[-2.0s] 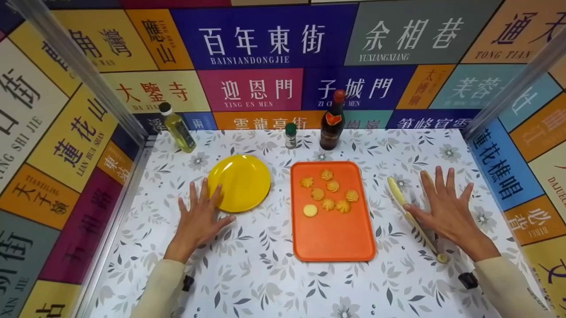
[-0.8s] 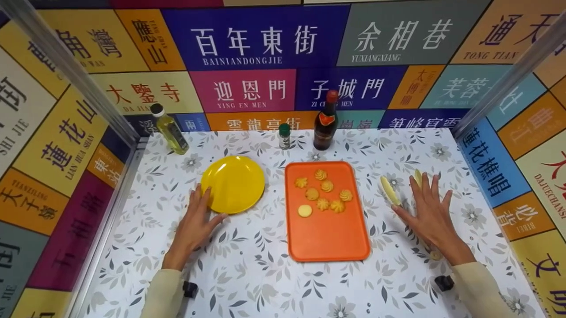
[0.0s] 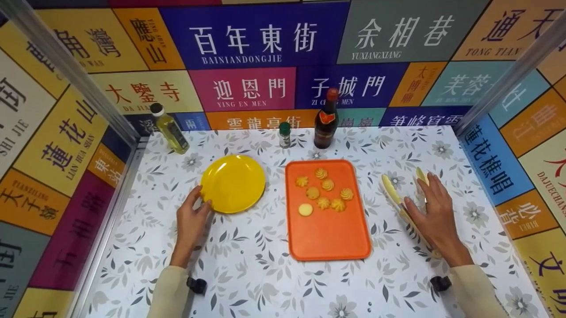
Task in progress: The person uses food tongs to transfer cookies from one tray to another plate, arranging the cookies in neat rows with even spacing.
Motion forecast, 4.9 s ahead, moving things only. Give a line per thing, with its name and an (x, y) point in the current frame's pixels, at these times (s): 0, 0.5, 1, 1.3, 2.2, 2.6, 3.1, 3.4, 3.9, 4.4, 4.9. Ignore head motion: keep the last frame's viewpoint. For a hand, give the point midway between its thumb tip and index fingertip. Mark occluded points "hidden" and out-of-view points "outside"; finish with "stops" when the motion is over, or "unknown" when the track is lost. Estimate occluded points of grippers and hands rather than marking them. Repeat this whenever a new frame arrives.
round yellow plate: (233, 184) (233, 184) (233, 184) (233, 184) (233, 184) (233, 183) (237, 185) (241, 187) (246, 188) stops
left hand: (212, 188) (206, 188) (206, 189) (209, 188) (213, 188) (214, 187) (217, 188) (221, 188) stops
right hand: (418, 186) (428, 187) (431, 189) (432, 192) (424, 204) (423, 206) (422, 205) (423, 206) (423, 205) (423, 208) (421, 210)

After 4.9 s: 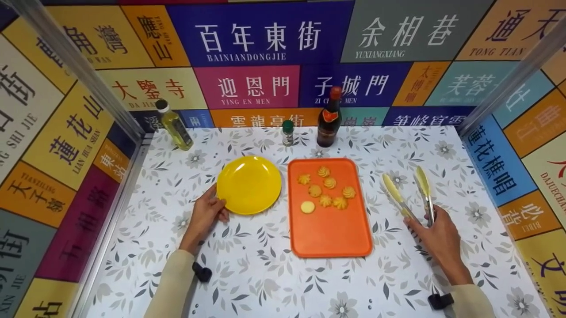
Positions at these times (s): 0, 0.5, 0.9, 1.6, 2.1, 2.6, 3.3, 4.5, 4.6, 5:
metal tongs with yellow tips: (417, 208) (419, 202) (415, 199) (419, 192) (420, 190) (422, 188) (416, 184) (402, 186) (400, 186) (395, 187)
right hand: (423, 210) (426, 202) (420, 202) (425, 199) (426, 197) (428, 194) (423, 186) (413, 189) (412, 189) (405, 188)

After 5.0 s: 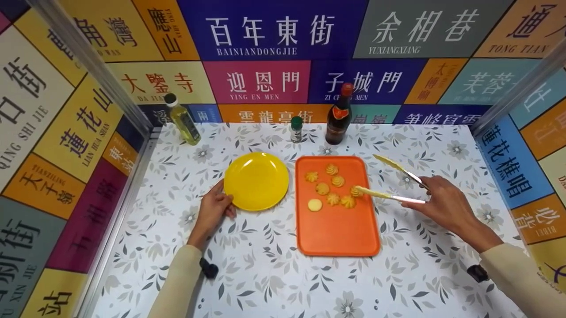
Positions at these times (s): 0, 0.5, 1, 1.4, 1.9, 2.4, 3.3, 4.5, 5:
metal tongs with yellow tips: (405, 187) (399, 186) (394, 187) (388, 190) (383, 190) (379, 190) (375, 187) stops
right hand: (415, 189) (409, 188) (405, 187) (400, 189) (393, 189) (389, 188) (384, 187) stops

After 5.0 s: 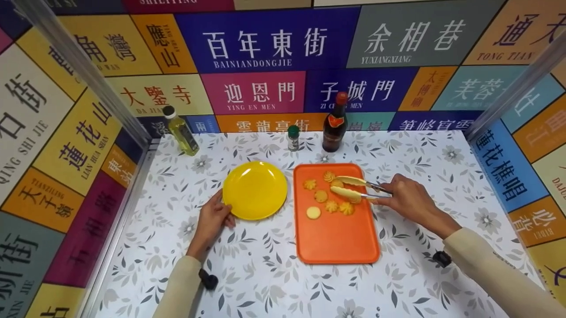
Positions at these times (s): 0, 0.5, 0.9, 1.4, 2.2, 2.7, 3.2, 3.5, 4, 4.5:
metal tongs with yellow tips: (372, 192) (371, 191) (368, 191) (364, 190) (356, 187) (344, 183) (328, 177) (318, 179) (307, 178) (300, 178)
round golden swirl cookie: (337, 185) (335, 184) (333, 182) (329, 182) (321, 180) (311, 178) (295, 173) (285, 177) (276, 177) (270, 177)
right hand: (381, 191) (381, 191) (378, 190) (375, 188) (366, 185) (355, 180) (339, 176) (327, 177) (316, 177) (310, 176)

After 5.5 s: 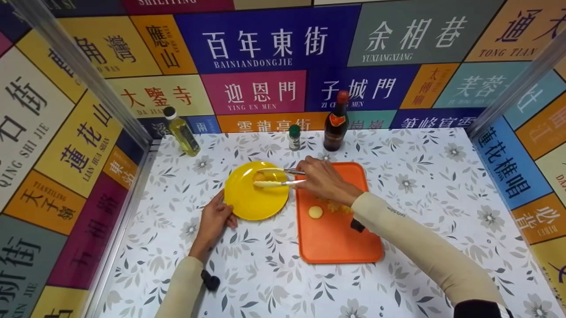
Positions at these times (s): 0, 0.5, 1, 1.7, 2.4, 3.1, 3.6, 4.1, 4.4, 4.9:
metal tongs with yellow tips: (288, 178) (282, 175) (276, 176) (273, 179) (271, 180) (279, 176) (289, 176) (301, 176) (308, 175) (320, 172)
round golden swirl cookie: (259, 178) (253, 175) (248, 176) (246, 179) stops
right hand: (299, 174) (294, 172) (287, 172) (284, 176) (283, 177) (292, 173) (299, 174) (311, 172) (319, 171) (332, 169)

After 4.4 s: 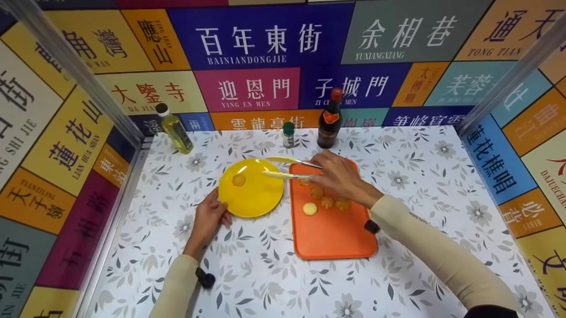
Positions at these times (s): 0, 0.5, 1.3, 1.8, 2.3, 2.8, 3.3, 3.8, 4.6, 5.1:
metal tongs with yellow tips: (302, 171) (315, 169) (332, 169) (343, 173) (350, 176) (354, 179) stops
right hand: (313, 168) (326, 166) (343, 167) (354, 171) (362, 175) (365, 179) stops

